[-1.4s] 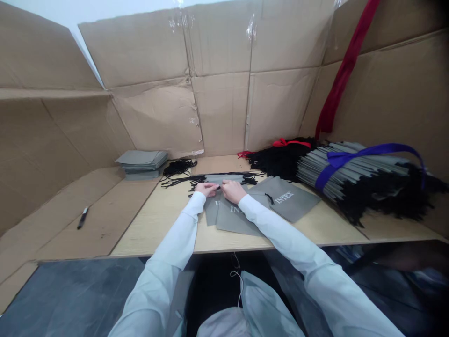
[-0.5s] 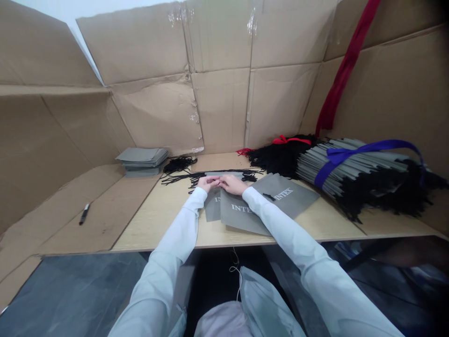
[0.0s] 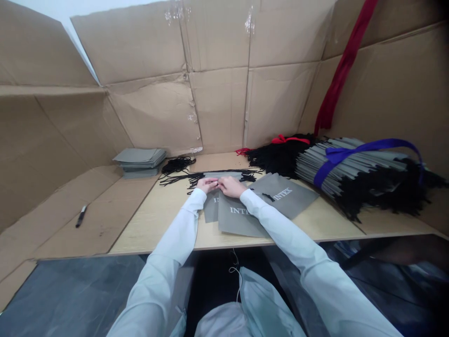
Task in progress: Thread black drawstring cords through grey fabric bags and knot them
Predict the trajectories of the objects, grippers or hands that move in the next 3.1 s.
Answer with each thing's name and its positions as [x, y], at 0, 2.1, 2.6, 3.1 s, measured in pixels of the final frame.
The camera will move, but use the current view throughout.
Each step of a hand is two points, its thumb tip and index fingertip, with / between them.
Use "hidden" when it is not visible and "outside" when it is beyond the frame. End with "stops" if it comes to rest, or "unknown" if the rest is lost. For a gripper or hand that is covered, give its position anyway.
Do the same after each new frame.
grey INTEX drawstring bag: [241, 211] [234, 210] [235, 209] [257, 184]
right hand: [221, 185]/[220, 187] [211, 184]/[211, 185] [212, 183]/[212, 183] [226, 171]/[234, 170]

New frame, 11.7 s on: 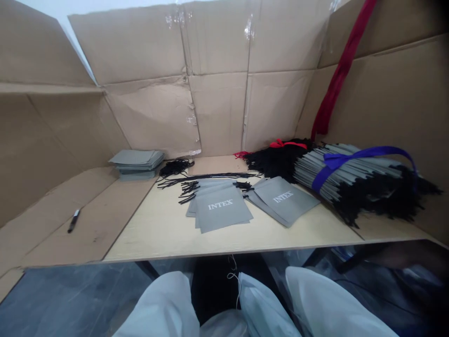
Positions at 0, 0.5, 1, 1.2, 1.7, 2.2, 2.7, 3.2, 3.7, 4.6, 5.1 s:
grey INTEX drawstring bag: [222, 207] [222, 207] [222, 207] [225, 205] [225, 208] [235, 206] [239, 217] [252, 198] [257, 191] [251, 190] [251, 190]

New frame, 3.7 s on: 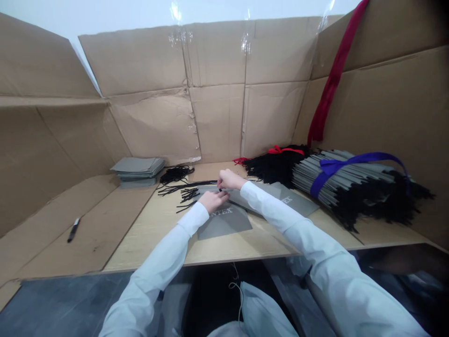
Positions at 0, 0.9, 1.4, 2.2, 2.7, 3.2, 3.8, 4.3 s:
left hand: [220, 200]/[229, 197] [224, 198]/[228, 189] [224, 197]/[224, 188] [223, 195]/[216, 186] [227, 198]/[222, 188] stops
right hand: [222, 187]/[220, 188] [231, 192]/[228, 192] [229, 194]/[226, 194] [227, 194]/[224, 195] [230, 198]/[225, 191] [228, 198]/[220, 193] [226, 194]/[223, 191] [226, 193]/[226, 195]

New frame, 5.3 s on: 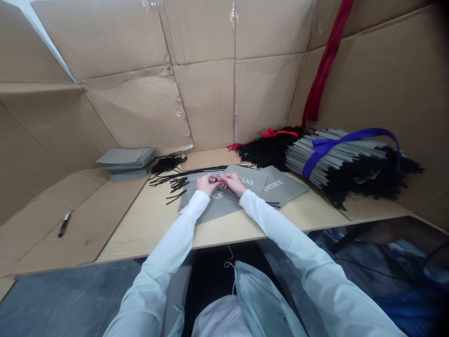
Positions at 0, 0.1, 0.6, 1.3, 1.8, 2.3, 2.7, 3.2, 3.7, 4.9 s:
left hand: [220, 183]/[217, 179] [220, 183]/[218, 180] [216, 179]/[217, 177] [214, 181]/[214, 177] [216, 182]/[215, 178] [217, 182]/[217, 178] [214, 182]/[214, 180] [213, 184]/[213, 182] [216, 185]/[216, 182] [216, 186]/[210, 185]
right hand: [220, 175]/[219, 182] [220, 174]/[220, 181] [216, 182]/[215, 177] [216, 182]/[217, 178] [216, 183]/[217, 179] [218, 181]/[219, 180] [217, 183]/[217, 182] stops

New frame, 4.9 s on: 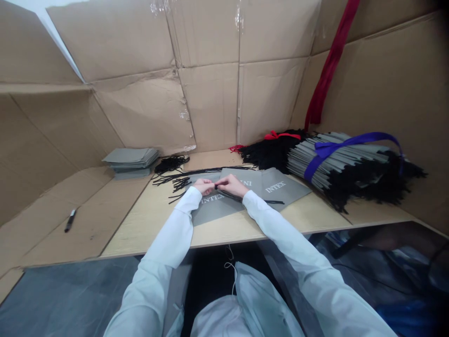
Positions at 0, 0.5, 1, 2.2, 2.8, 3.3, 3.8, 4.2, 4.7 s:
left hand: [218, 186]/[212, 185] [218, 186]/[215, 184] [220, 186]/[217, 183] [215, 183]/[210, 176] [219, 176]/[218, 185] [217, 174]/[216, 185] [216, 173]/[213, 183] [214, 172]/[214, 175] [215, 177]/[217, 176]
right hand: [219, 187]/[215, 186] [220, 186]/[218, 185] [221, 185]/[219, 185] [218, 184]/[219, 183] [218, 182]/[217, 180] [218, 181]/[219, 185] [219, 182]/[221, 188] [221, 178]/[221, 185] [218, 181]/[219, 186]

